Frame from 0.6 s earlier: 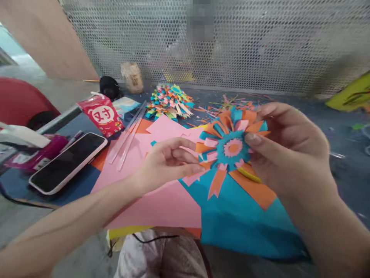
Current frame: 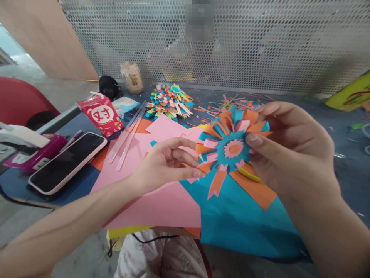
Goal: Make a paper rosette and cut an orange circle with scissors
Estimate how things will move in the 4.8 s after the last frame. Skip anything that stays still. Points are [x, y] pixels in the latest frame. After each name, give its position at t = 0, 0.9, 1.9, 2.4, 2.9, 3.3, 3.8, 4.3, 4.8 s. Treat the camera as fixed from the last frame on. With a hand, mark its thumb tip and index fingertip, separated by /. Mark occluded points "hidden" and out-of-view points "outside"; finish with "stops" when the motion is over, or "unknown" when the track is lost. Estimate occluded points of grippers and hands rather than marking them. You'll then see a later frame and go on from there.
blue, orange and pink paper rosette: [233, 148] [236, 146] [239, 144] [236, 144] [231, 147] [228, 149] [234, 133] [213, 145] [207, 147]
left hand: [202, 176]/[197, 150] [204, 177]/[196, 151] [200, 178]/[194, 149] [201, 180]/[198, 143] [203, 172]/[199, 142] [204, 177]/[191, 135] [193, 153]/[180, 125] [182, 135]/[166, 110] [183, 138]/[167, 113]
right hand: [238, 139]/[262, 115] [243, 138]/[266, 113] [243, 135]/[273, 112] [239, 135]/[270, 113] [237, 139]/[266, 118] [237, 142]/[266, 120] [246, 127]/[265, 103] [206, 151]/[213, 138] [200, 155]/[209, 144]

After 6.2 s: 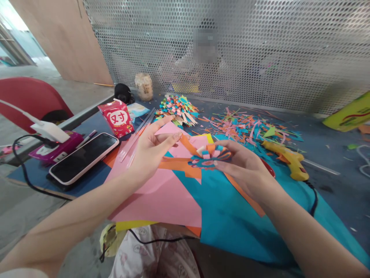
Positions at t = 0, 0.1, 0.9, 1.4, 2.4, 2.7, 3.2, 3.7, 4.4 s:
blue, orange and pink paper rosette: [208, 156] [208, 157] [204, 173] [209, 174] [220, 182] [221, 183] [221, 187] stops
left hand: [181, 133]/[173, 117] [187, 139]/[179, 119] [206, 157]/[200, 126] [208, 170]/[216, 158] [207, 176]/[209, 181] [207, 176]/[208, 182] [204, 177]/[222, 172] [207, 176]/[228, 137] [208, 180]/[231, 176]
right hand: [211, 158]/[210, 147] [212, 157]/[205, 148] [204, 171]/[210, 174] [208, 167]/[210, 174] [214, 165]/[215, 184] [216, 164]/[215, 180] [216, 160]/[220, 182] [213, 163]/[211, 180] [213, 158]/[214, 179]

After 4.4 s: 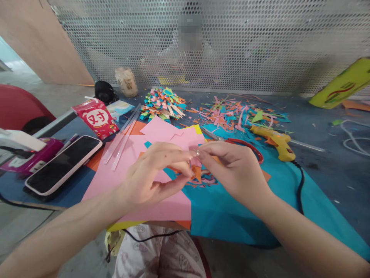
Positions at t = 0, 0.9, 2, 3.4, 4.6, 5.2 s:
blue, orange and pink paper rosette: [200, 177] [195, 178] [203, 179] [193, 183] [188, 179] [186, 175]
left hand: [188, 173]/[206, 166] [184, 165]/[188, 164] [182, 180]/[193, 185] [183, 158]/[173, 133] [187, 158]/[176, 128] [185, 152]/[172, 129]
right hand: [192, 149]/[196, 170] [191, 155]/[190, 167] [194, 153]/[195, 167] [190, 159]/[187, 168] [191, 156]/[188, 167] [192, 154]/[187, 156]

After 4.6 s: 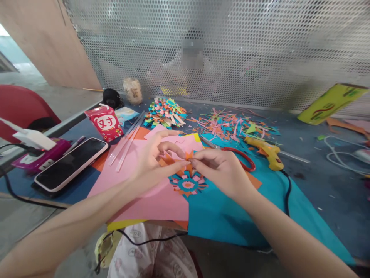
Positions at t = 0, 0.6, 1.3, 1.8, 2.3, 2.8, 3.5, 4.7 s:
blue, orange and pink paper rosette: [188, 181] [185, 177] [185, 177] [186, 176] [186, 178] [186, 176] stops
yellow hot glue gun: [268, 151] [268, 151] [268, 151] [266, 148] [269, 144] [298, 124] hidden [243, 150]
left hand: [188, 161]/[179, 135] [186, 156]/[175, 136] [181, 158]/[191, 147] [181, 160]/[185, 161] [181, 162]/[186, 166] [183, 162]/[187, 165] [181, 157]/[182, 162] [178, 158]/[171, 168]
right hand: [191, 160]/[188, 170] [192, 159]/[187, 160] [192, 158]/[186, 161] [260, 146]/[280, 160] [273, 141]/[290, 154] [278, 136]/[307, 129] unknown

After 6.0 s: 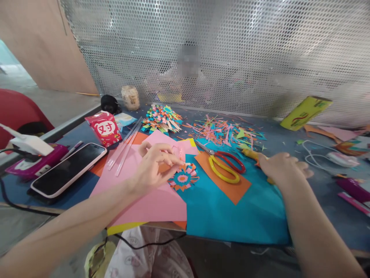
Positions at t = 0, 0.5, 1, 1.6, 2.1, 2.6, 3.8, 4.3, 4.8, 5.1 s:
left hand: [179, 161]/[176, 166] [176, 160]/[178, 163] [183, 163]/[175, 161] [183, 164]/[171, 152] [184, 161]/[181, 157] [185, 163]/[179, 156] [182, 155]/[169, 134] [184, 155]/[170, 135] [183, 160]/[173, 136] [183, 160]/[173, 136]
right hand: [255, 150]/[276, 159] [184, 166]/[180, 166] [186, 165]/[183, 172] [187, 167]/[185, 172] [186, 168]/[185, 174] [186, 168]/[186, 178] [184, 164]/[183, 175] [187, 161]/[187, 162] stops

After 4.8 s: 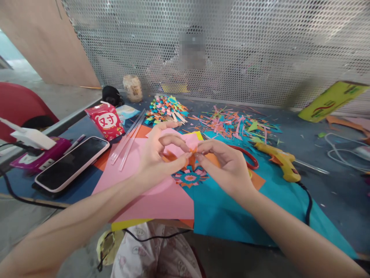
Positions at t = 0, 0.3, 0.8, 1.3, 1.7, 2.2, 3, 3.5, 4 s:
blue, orange and pink paper rosette: [190, 175] [191, 175] [192, 169] [192, 172] [191, 172] [191, 172] [191, 171] [179, 156] [176, 154]
scissors with red and yellow handles: [234, 151] [234, 151] [234, 151] [234, 151] [234, 151] [234, 151] [234, 151] [227, 155] [227, 154]
left hand: [190, 155]/[179, 128] [191, 154]/[179, 128] [191, 172]/[184, 139] [192, 169]/[185, 142] [193, 167]/[186, 143] [195, 167]/[186, 144] [197, 168]/[190, 148] [183, 141]/[178, 143] [180, 140]/[179, 137]
right hand: [199, 155]/[197, 156] [198, 154]/[197, 155] [203, 152]/[203, 154] [193, 156]/[195, 156] [193, 158]/[195, 158] [195, 159]/[196, 158] [200, 148]/[203, 148] [227, 156]/[234, 151] [236, 159]/[235, 158]

